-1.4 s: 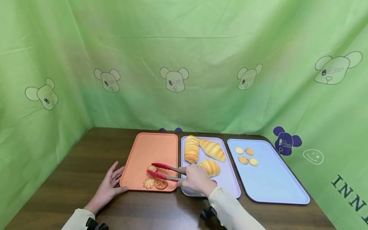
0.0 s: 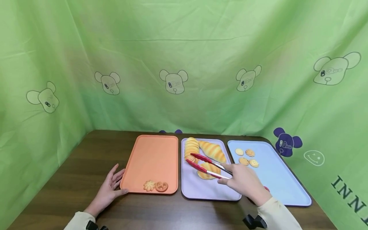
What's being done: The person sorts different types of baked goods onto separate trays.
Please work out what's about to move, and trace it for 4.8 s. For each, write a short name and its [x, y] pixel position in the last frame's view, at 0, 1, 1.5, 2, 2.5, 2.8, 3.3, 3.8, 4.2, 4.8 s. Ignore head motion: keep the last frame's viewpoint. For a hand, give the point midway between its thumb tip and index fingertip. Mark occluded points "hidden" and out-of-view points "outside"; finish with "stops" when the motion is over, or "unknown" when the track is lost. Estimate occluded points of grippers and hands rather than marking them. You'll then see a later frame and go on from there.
red-tipped metal tongs: [217, 169] [253, 172] [264, 180] [267, 184] [268, 183] [263, 180] [242, 176] [210, 180] [191, 184] [184, 180]
round swirled cookie: [190, 158] [229, 157] [243, 165] [247, 172] stops
right hand: [228, 173] [267, 176] [278, 186] [283, 191] [285, 188] [280, 184] [258, 182] [228, 184] [210, 186] [202, 182]

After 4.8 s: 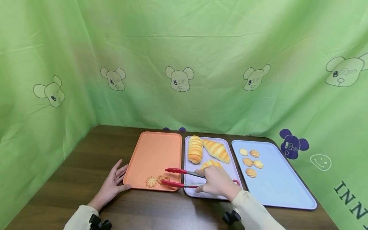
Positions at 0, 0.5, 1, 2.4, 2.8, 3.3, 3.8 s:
red-tipped metal tongs: [186, 179] [185, 181] [184, 180] [194, 176] [210, 173] [231, 172] [251, 176]
brown pretzel-shaped cookie: [163, 180] [163, 180] [163, 179] [172, 172] [187, 165] [207, 161] [227, 161]
right hand: [205, 181] [203, 184] [202, 183] [214, 180] [228, 178] [249, 178] [270, 181]

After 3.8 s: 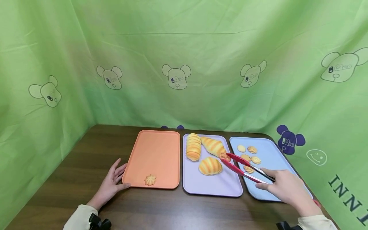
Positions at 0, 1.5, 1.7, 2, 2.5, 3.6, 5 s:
red-tipped metal tongs: [249, 172] [281, 183] [282, 184] [282, 185] [282, 181] [198, 180] [171, 177]
brown pretzel-shaped cookie: [225, 157] [260, 169] stops
right hand: [267, 176] [300, 191] [301, 192] [303, 195] [302, 188] [215, 183] [188, 179]

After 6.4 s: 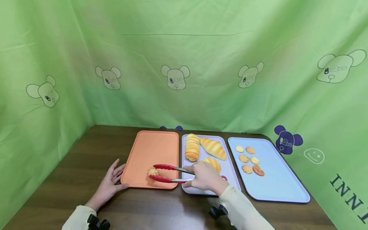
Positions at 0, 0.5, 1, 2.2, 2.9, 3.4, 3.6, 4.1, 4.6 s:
red-tipped metal tongs: [176, 175] [187, 170] [203, 167] [260, 179] [269, 188] [275, 194] [258, 189] [216, 192] [193, 203]
flower-shaped cookie: [152, 172] [164, 165] [179, 159] [234, 161] [243, 172] [250, 180] stops
right hand: [194, 177] [205, 173] [221, 171] [278, 183] unknown

